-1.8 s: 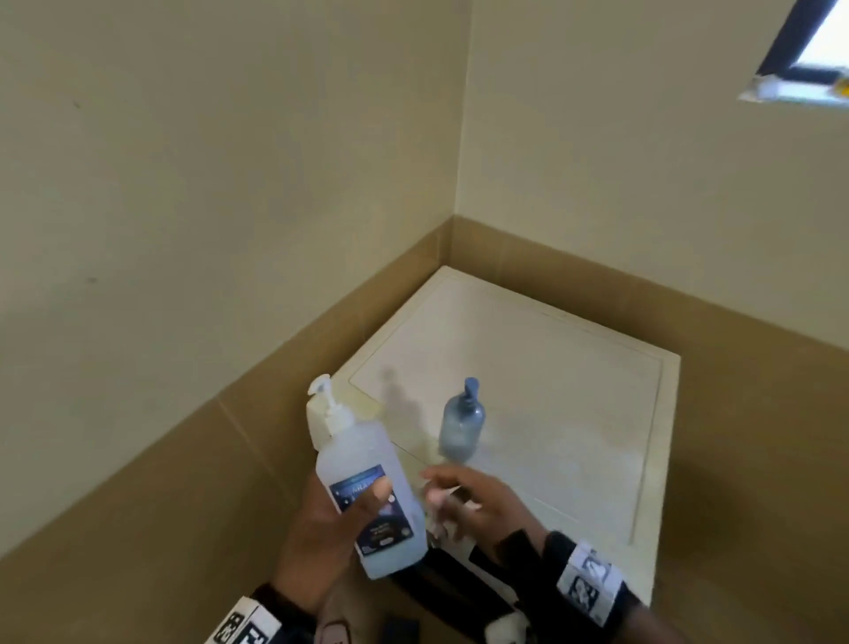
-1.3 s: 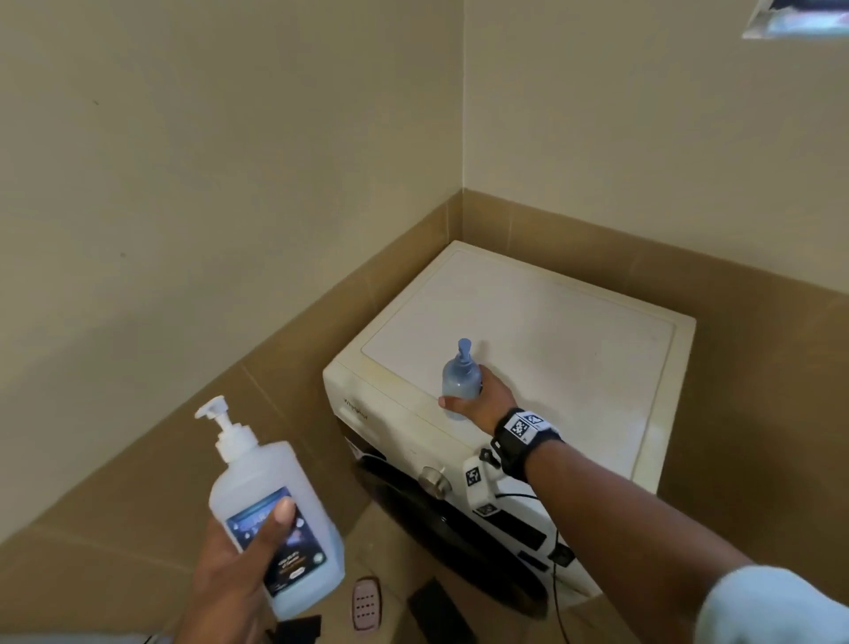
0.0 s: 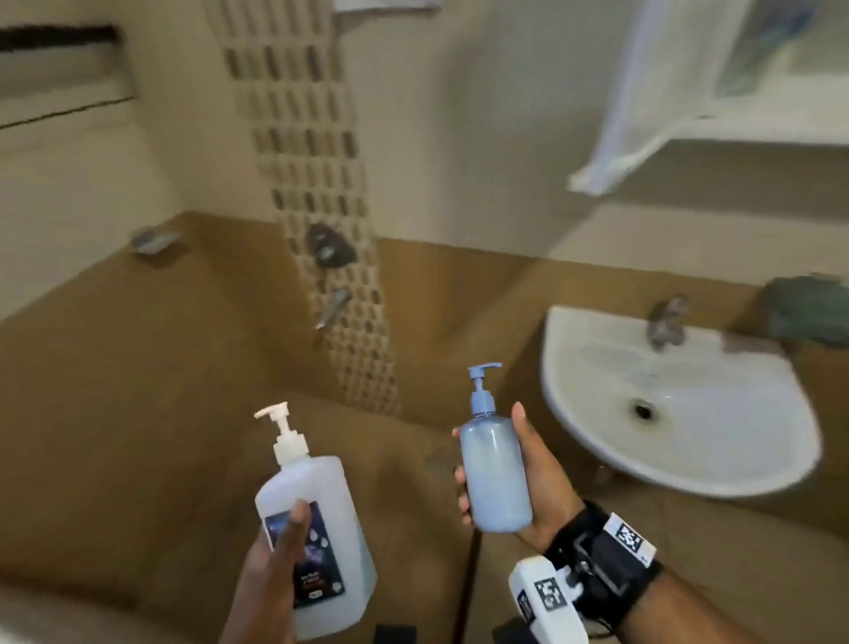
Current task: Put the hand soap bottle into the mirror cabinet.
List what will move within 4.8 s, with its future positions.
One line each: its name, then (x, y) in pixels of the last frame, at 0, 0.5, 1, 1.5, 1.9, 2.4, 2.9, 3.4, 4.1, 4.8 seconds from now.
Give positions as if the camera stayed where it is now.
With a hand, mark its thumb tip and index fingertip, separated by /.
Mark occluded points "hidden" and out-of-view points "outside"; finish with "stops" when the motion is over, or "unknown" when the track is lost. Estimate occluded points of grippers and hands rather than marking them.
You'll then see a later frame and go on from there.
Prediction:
large clear pump bottle with dark label: (316, 538) (723, 357) (625, 308) (618, 308) (655, 304) outside outside outside outside outside
small blue pump bottle: (494, 467) (820, 371) (652, 290) (628, 302) (644, 294) hidden hidden hidden hidden (649, 303)
left hand: (308, 528)/(324, 497) (748, 355)/(681, 348) (638, 310)/(599, 306) (630, 312)/(590, 311) (666, 302)/(618, 305) outside/(787, 183) outside outside outside (769, 172)/(770, 163)
right hand: (513, 406)/(456, 439) (808, 356)/(758, 357) (630, 298)/(645, 280) (629, 312)/(633, 296) (645, 308)/(647, 292) outside/(817, 172) outside outside outside outside/(844, 104)

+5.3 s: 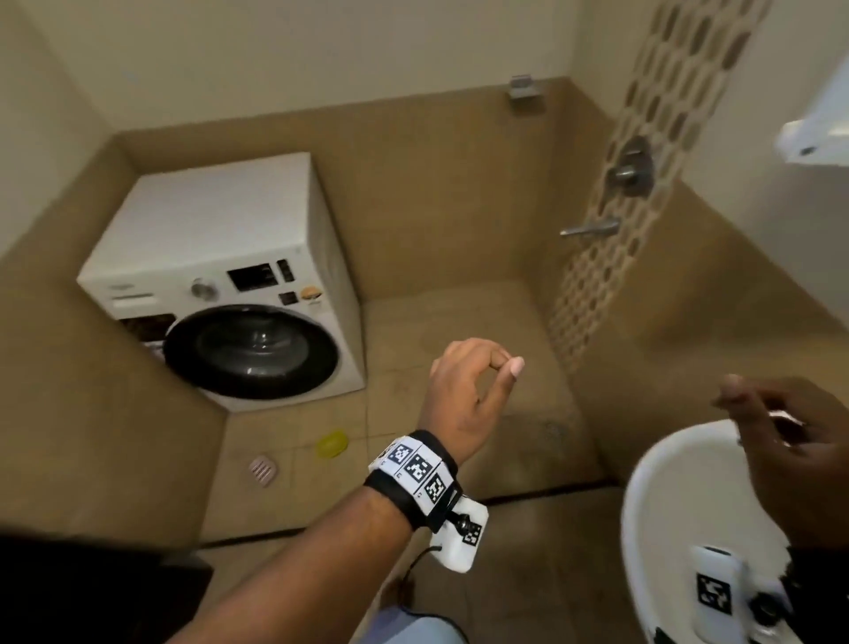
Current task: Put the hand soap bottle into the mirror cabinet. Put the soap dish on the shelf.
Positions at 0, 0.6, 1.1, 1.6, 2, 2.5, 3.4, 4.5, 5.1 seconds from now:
left hand: (515, 361)/(507, 376) (577, 214)/(595, 204) unknown
right hand: (739, 381)/(721, 392) (798, 120)/outside outside unknown

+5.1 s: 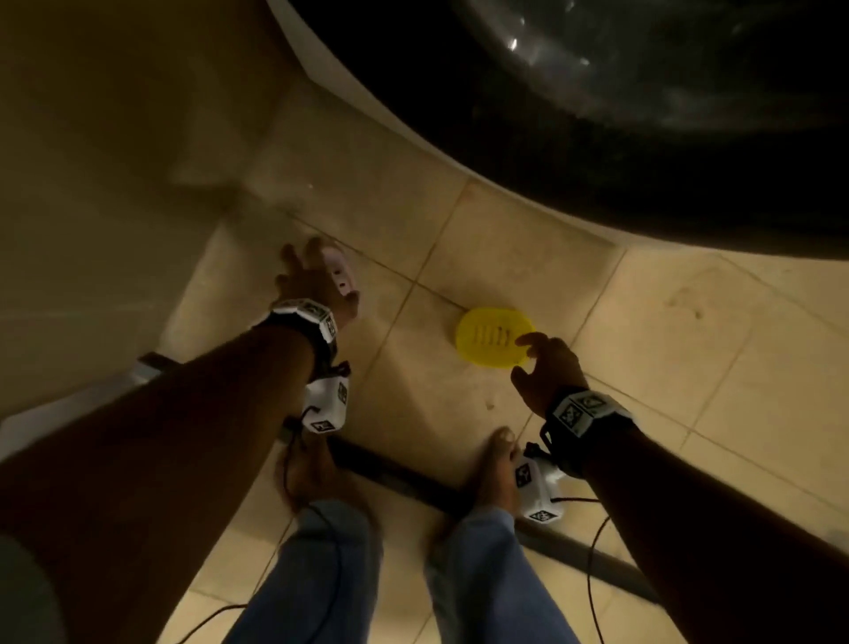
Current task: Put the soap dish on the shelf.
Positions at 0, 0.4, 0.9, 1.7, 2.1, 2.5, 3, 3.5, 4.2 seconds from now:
pink soap dish: (337, 271) (321, 288) (342, 335) hidden hidden hidden hidden hidden hidden
left hand: (359, 300)/(321, 251) (354, 324)/(274, 272) (358, 381)/(308, 311) unknown
right hand: (517, 371)/(518, 345) (511, 340)/(540, 311) (519, 357)/(521, 358) unknown

